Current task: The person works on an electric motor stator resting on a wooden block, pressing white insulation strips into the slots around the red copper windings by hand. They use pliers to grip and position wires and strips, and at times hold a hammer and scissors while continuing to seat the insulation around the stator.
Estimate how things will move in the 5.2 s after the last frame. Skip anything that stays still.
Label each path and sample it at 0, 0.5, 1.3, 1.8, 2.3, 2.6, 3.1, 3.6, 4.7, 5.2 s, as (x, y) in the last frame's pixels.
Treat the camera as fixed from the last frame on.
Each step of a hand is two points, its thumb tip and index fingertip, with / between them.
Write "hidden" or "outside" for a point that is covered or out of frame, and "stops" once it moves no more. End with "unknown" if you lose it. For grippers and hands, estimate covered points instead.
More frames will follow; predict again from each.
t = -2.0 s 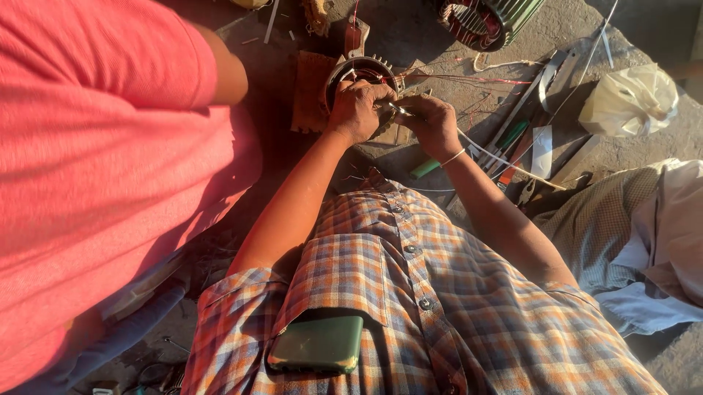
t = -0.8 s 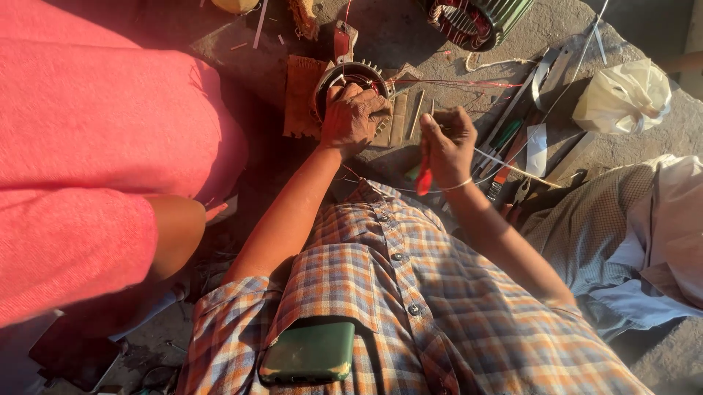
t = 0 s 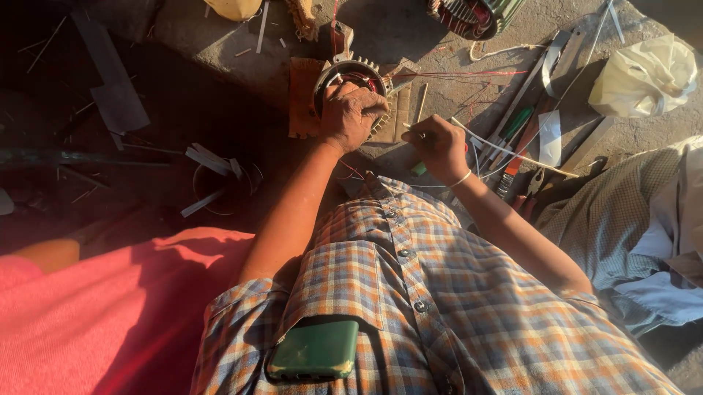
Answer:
red-handled scissors: (442, 143) (397, 171) (449, 84) (419, 128) (393, 165) (427, 172) (457, 127) (520, 139) stops
left hand: (381, 111)/(384, 108) (386, 110)/(384, 104) (374, 103)/(386, 93) (383, 105)/(385, 101) (375, 111)/(386, 104) (377, 111)/(389, 106) (377, 111)/(383, 106) (356, 113)/(362, 100) (367, 125)/(376, 122) (373, 130)/(375, 123)
right hand: (401, 135)/(411, 131) (390, 121)/(387, 101) (390, 120)/(380, 106) (419, 119)/(421, 108) (381, 107)/(395, 109) (407, 122)/(417, 123) (399, 138)/(405, 133) (435, 115)/(435, 109) (376, 137)/(377, 129) (379, 135)/(380, 131)

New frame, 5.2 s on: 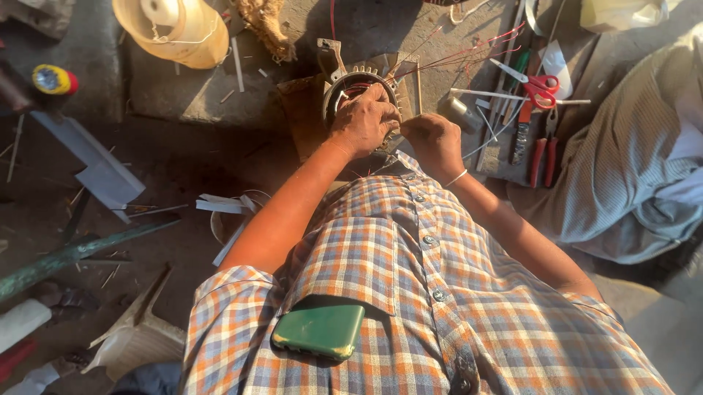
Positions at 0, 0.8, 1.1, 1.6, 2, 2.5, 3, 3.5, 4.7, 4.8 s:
left hand: (398, 127)/(397, 120) (394, 128)/(398, 126) (396, 127)/(396, 125) (396, 127)/(396, 123) (394, 125)/(398, 122) (395, 124)/(399, 120) (396, 124)/(398, 120) (398, 123)/(397, 120) (385, 129)/(385, 122) (380, 130)/(383, 123)
right hand: (406, 130)/(405, 126) (406, 139)/(399, 127) (405, 134)/(404, 128) (410, 138)/(403, 129) (411, 131)/(409, 123) (408, 136)/(401, 127) (416, 128)/(417, 120) (411, 130)/(411, 123) (406, 147)/(401, 132) (398, 145)/(398, 134)

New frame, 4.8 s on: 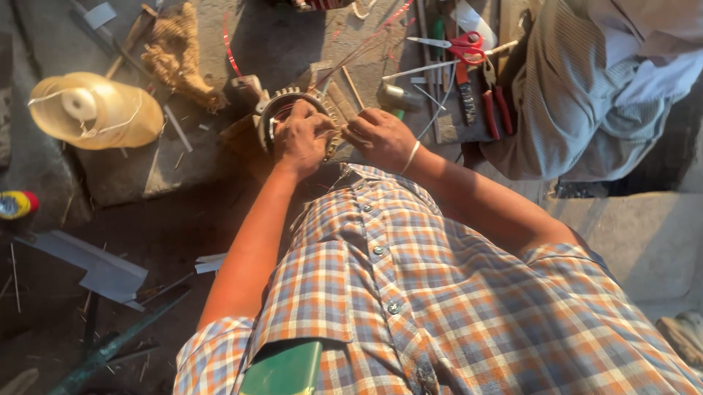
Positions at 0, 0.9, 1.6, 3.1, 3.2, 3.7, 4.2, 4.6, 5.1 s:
red-handled pliers: (493, 90) (499, 85) (396, 130) (391, 137) (405, 131) (390, 125) (395, 133) (405, 121) (395, 135)
right hand: (353, 143)/(349, 133) (480, 121)/(503, 81) (417, 155)/(399, 123) (418, 162)/(403, 144) (424, 159)/(408, 135) (423, 129)/(403, 110) (419, 155)/(397, 134) (422, 134)/(418, 108) (428, 158)/(401, 135)

